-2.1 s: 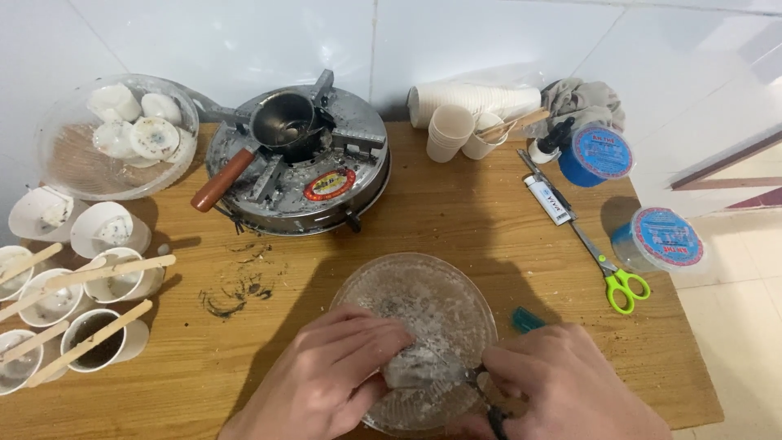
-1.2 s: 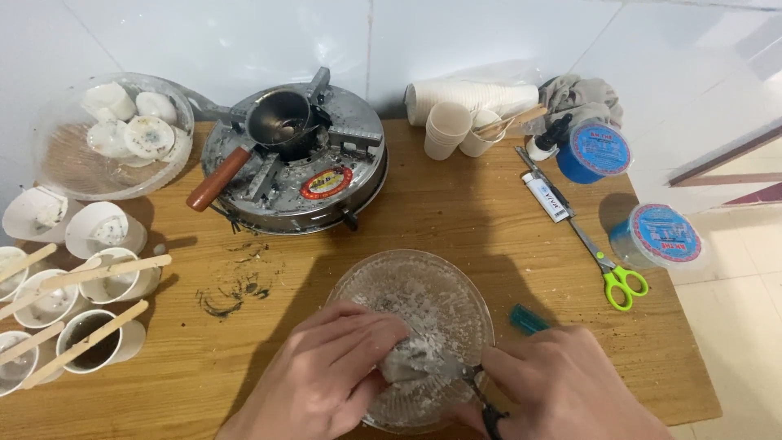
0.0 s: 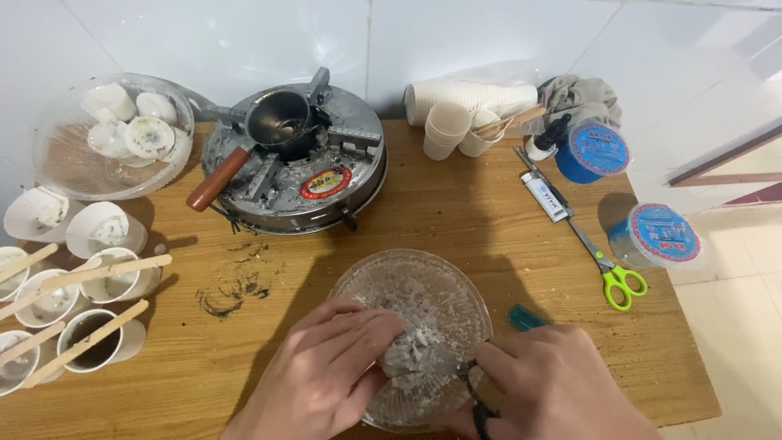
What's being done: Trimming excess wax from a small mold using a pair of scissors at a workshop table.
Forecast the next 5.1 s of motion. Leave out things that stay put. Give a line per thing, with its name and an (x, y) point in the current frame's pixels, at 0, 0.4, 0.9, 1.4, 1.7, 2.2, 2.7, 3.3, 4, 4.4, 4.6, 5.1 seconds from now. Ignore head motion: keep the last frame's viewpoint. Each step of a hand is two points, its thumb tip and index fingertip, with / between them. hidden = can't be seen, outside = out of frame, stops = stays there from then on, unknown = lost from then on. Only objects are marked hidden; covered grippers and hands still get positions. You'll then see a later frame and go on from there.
left hand: (373, 360)/(398, 334) (375, 358)/(396, 331) (372, 353)/(399, 326) (376, 355)/(400, 325) (367, 354)/(393, 322) (365, 355)/(393, 324) (371, 352)/(388, 323) (372, 355)/(385, 322) (383, 362)/(399, 329) (379, 356)/(390, 326) (378, 355)/(387, 324) (398, 355)/(388, 329)
right hand: (434, 413)/(502, 390) (443, 397)/(506, 390) (439, 399)/(502, 391) (434, 409)/(501, 388) (438, 397)/(497, 391) (436, 405)/(480, 380) (427, 399)/(493, 392) (438, 398)/(484, 390) (432, 415)/(480, 384) (444, 408)/(491, 396) (448, 403)/(489, 397) (434, 434)/(515, 411)

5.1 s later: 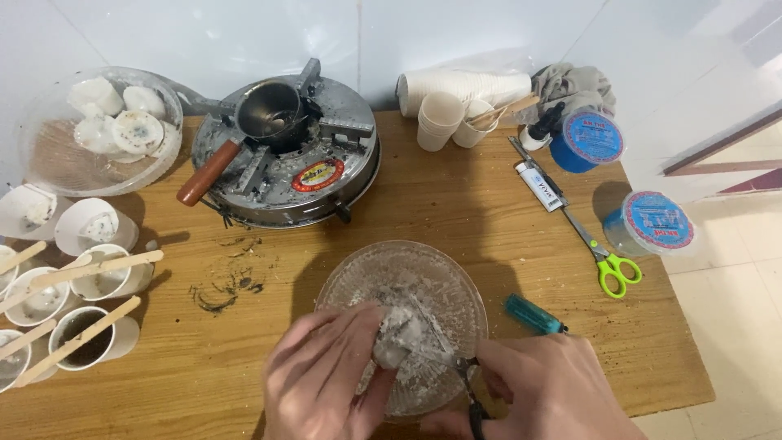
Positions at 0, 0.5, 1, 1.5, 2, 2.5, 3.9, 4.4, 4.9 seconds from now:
left hand: (391, 345)/(382, 318) (396, 344)/(382, 320) (389, 335)/(371, 314) (392, 345)/(372, 320) (404, 352)/(390, 324) (394, 346)/(380, 318) (399, 361)/(384, 323) (398, 349)/(379, 318) (396, 340)/(376, 311)
right hand: (430, 423)/(510, 398) (436, 412)/(495, 397) (439, 399)/(498, 402) (434, 406)/(508, 396) (440, 406)/(485, 384) (443, 385)/(489, 383) (431, 413)/(486, 374) (440, 392)/(480, 385) (440, 380)/(489, 384)

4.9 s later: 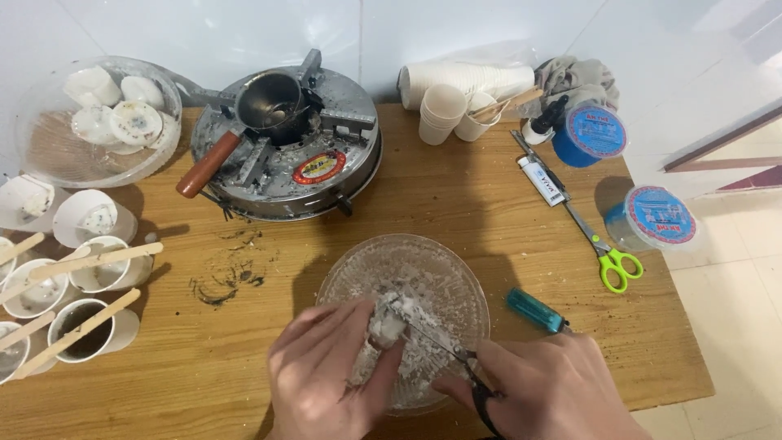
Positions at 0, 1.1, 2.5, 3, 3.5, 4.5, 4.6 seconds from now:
left hand: (398, 333)/(378, 304) (410, 339)/(388, 314) (418, 339)/(400, 307) (413, 341)/(399, 341) (414, 328)/(398, 309) (395, 318)/(378, 302) (399, 328)/(383, 304)
right hand: (442, 373)/(491, 377) (431, 383)/(483, 375) (436, 378)/(491, 381) (432, 385)/(491, 368) (437, 376)/(486, 372) (451, 373)/(510, 386) (448, 377)/(506, 383)

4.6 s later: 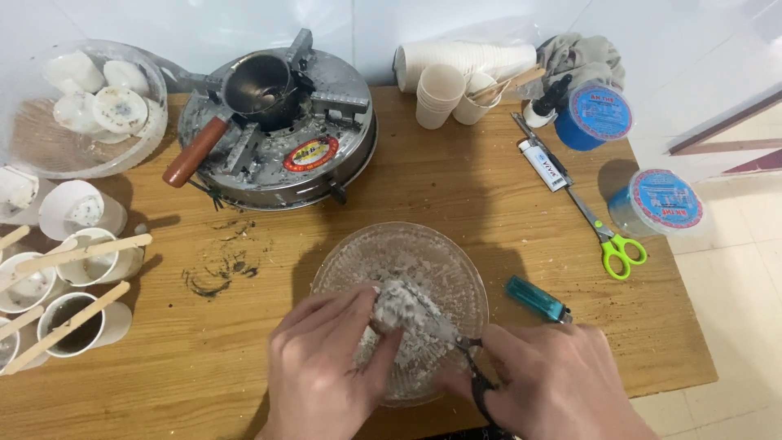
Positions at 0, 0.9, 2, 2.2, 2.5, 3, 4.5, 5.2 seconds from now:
small grey-white wax piece: (390, 308) (397, 310) (400, 326) (402, 320) (401, 311) (410, 318) (410, 310) (407, 305)
black-handled scissors: (462, 343) (454, 343) (470, 336) (470, 334) (472, 331) (470, 335) (470, 338) (465, 331)
left hand: (394, 317)/(377, 294) (409, 319)/(388, 298) (393, 343)/(404, 310) (394, 337)/(399, 300) (400, 331)/(400, 292) (405, 329)/(403, 293) (397, 321)/(400, 294) (392, 318)/(398, 288)
right hand: (445, 365)/(504, 371) (439, 356)/(490, 375) (443, 377)/(524, 351) (442, 374)/(521, 350) (449, 361)/(519, 352) (438, 374)/(505, 348) (445, 377)/(512, 372) (427, 386)/(496, 355)

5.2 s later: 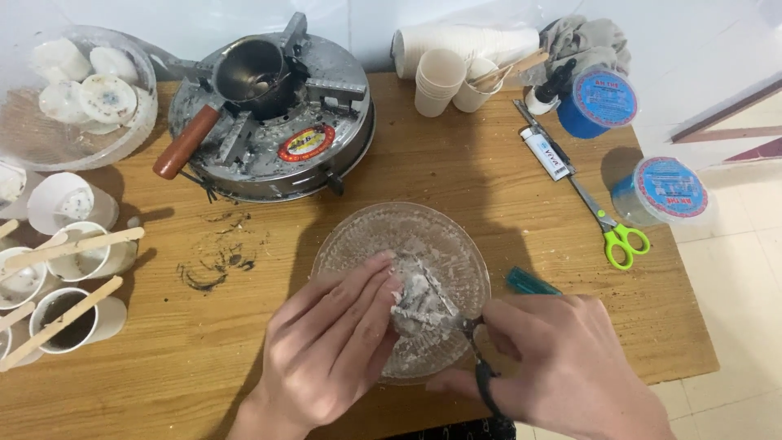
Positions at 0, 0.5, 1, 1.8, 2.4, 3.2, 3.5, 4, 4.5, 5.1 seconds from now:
small grey-white wax piece: (409, 303) (404, 302) (407, 295) (393, 281) (406, 289) (400, 290) (400, 285) (408, 292) (397, 292) (399, 278)
black-handled scissors: (468, 326) (469, 331) (471, 326) (482, 315) (465, 322) (461, 337) (461, 346) (464, 329) (453, 333) (446, 344)
clear plastic plate with wax shavings: (401, 292) (401, 292) (401, 292) (401, 292) (401, 292) (401, 292) (401, 292) (401, 292) (401, 292) (416, 276)
left hand: (394, 316)/(400, 286) (389, 314)/(397, 284) (404, 310)/(392, 284) (393, 305)/(380, 275) (405, 312)/(390, 274) (405, 296)/(388, 272) (401, 292)/(386, 271) (412, 305)/(390, 284) (403, 296)/(385, 273) (404, 293)/(388, 264)
right hand: (429, 382)/(500, 351) (442, 358)/(512, 366) (434, 386)/(511, 351) (451, 348)/(529, 345) (432, 359)/(512, 347) (434, 363)/(493, 377) (430, 367)/(497, 383) (424, 376)/(510, 361) (429, 356)/(488, 361) (419, 363)/(475, 385)

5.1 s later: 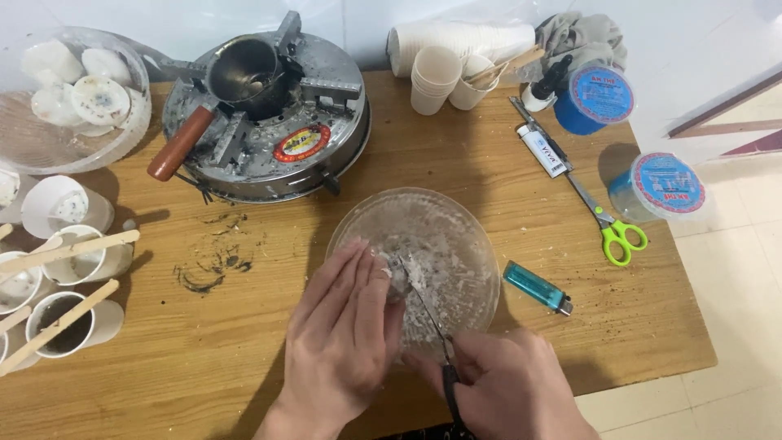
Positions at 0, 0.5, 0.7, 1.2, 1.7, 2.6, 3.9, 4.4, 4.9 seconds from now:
small grey-white wax piece: (395, 277) (412, 278) (417, 285) (420, 294) (414, 295) (413, 298) (410, 274) (424, 282) (419, 283)
black-handled scissors: (444, 342) (483, 333) (493, 312) (482, 314) (482, 324) (486, 329) (497, 310) (480, 307) (476, 313)
left hand: (400, 293)/(383, 264) (415, 295)/(403, 256) (426, 314)/(416, 263) (426, 318)/(422, 279) (422, 314)/(416, 286) (419, 322)/(407, 287) (403, 294)/(402, 256) (412, 297)/(408, 260) (415, 294)/(403, 264)
right hand: (417, 362)/(473, 383) (440, 365)/(524, 370) (458, 361)/(545, 343) (450, 371)/(531, 332) (452, 363)/(527, 345) (459, 367)/(533, 352) (465, 355)/(542, 342) (442, 346)/(517, 332) (453, 335)/(520, 345)

